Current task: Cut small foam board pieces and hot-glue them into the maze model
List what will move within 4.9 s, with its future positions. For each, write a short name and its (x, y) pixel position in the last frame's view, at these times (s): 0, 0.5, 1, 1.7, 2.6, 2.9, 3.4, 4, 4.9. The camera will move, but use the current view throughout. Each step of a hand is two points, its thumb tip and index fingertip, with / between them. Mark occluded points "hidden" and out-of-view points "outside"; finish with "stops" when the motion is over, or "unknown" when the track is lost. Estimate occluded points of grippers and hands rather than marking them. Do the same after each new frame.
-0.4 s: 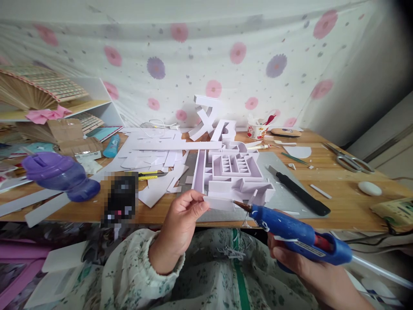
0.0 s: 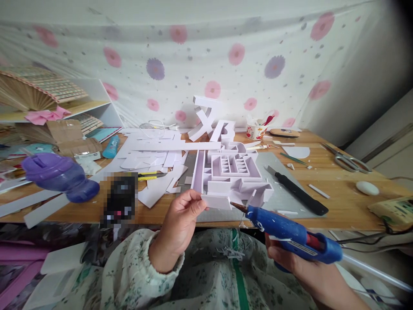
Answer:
blue hot glue gun: (292, 235) (295, 236) (295, 238) (298, 240) (293, 230) (292, 232) (286, 235) (274, 238) (306, 220)
small white foam board piece: (216, 201) (218, 203) (218, 204) (218, 192) (225, 194) (224, 194) (224, 194) (220, 192) (227, 198)
left hand: (207, 202)/(203, 203) (208, 201)/(204, 203) (209, 202)/(206, 201) (212, 197)/(206, 195) (221, 204)/(215, 206) (222, 204)/(216, 207) (222, 204)/(216, 206) (218, 201)/(212, 205) (228, 208)/(224, 210)
right hand: (267, 244)/(269, 243) (271, 247)/(262, 228) (269, 251)/(262, 228) (269, 252)/(265, 233) (264, 230)/(272, 241) (263, 232)/(272, 247) (261, 236)/(267, 250) (255, 241)/(265, 255) (287, 230)/(275, 223)

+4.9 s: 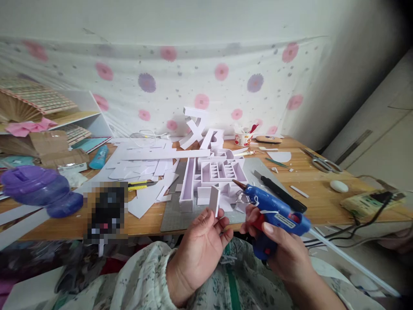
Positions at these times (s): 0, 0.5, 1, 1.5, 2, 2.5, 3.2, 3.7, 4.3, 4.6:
blue hot glue gun: (274, 214) (291, 209) (329, 183) (324, 184) stops
small white foam board piece: (214, 201) (222, 205) (223, 202) (224, 201) (238, 195) (245, 194) (244, 195) (245, 200) stops
left hand: (215, 210)/(212, 214) (220, 214)/(214, 213) (219, 208)/(212, 205) (220, 205)/(214, 203) (230, 193)/(232, 192) (239, 186)/(244, 190) (241, 188)/(247, 193) (245, 193)/(249, 197) (245, 195)/(246, 198) (244, 196)/(245, 199)
right hand: (264, 225)/(255, 221) (278, 217)/(269, 214) (315, 181)/(319, 189) (319, 193)/(327, 192) (280, 196)/(275, 194) (247, 193)/(243, 195) stops

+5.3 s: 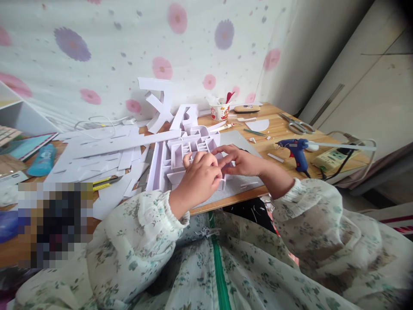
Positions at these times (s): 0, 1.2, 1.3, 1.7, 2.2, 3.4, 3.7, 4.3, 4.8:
left hand: (217, 177)/(218, 182) (208, 185)/(213, 181) (210, 183)/(214, 179) (213, 181)/(215, 182) (212, 181)/(214, 184) (202, 187)/(218, 178) (205, 189)/(219, 178) (211, 188)/(221, 175) (207, 186)/(223, 177)
right hand: (222, 172)/(216, 173) (234, 183)/(234, 182) (231, 186)/(232, 186) (225, 187)/(226, 187) (225, 186)/(225, 187) (229, 189)/(225, 186) (228, 189)/(225, 185) (227, 184)/(225, 182) (227, 184)/(225, 182)

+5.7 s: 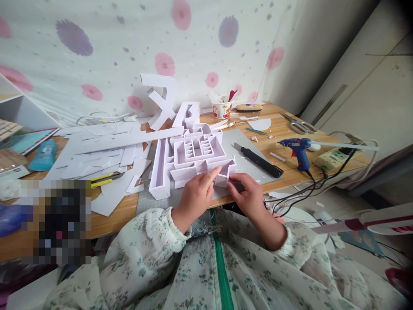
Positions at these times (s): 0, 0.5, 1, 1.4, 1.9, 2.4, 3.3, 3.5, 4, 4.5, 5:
left hand: (208, 182)/(221, 170) (211, 180)/(218, 174) (214, 180)/(216, 183) (211, 183)/(215, 185) (210, 184)/(215, 185) (211, 183)/(217, 173) (210, 184)/(225, 175) (209, 184)/(225, 176) (211, 186)/(220, 178) (212, 200)/(209, 204) (203, 205)/(206, 211)
right hand: (230, 183)/(228, 180) (229, 184)/(228, 185) (228, 184)/(228, 185) (229, 185)/(229, 187) (228, 185)/(228, 191) (231, 182)/(228, 175) (232, 181)/(224, 180) (232, 182)/(225, 183) (233, 193)/(238, 191) (213, 226)/(207, 202) (211, 228)/(202, 208)

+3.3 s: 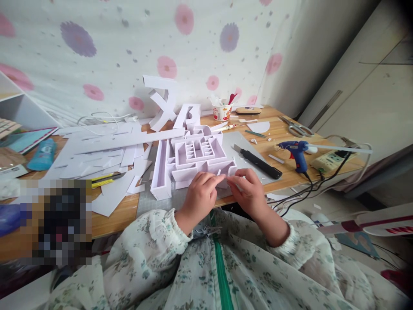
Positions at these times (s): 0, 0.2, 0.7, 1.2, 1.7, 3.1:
left hand: (210, 185)/(226, 176) (210, 185)/(226, 176) (212, 186)/(221, 179) (213, 200)/(210, 204) (204, 205)/(208, 211) (226, 213)/(224, 214)
right hand: (233, 182)/(225, 181) (232, 183)/(226, 184) (234, 194)/(239, 192) (215, 226)/(209, 202) (212, 227)/(204, 208) (233, 210)/(227, 210)

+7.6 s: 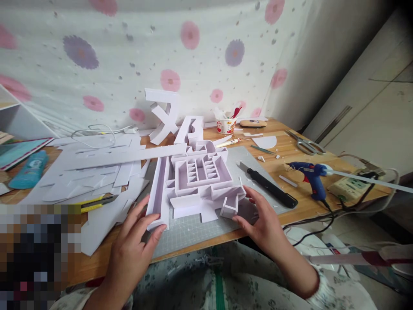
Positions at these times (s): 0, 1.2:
left hand: (161, 222)/(160, 218) (220, 237)/(217, 210)
right hand: (236, 214)/(244, 188) (278, 254)/(270, 251)

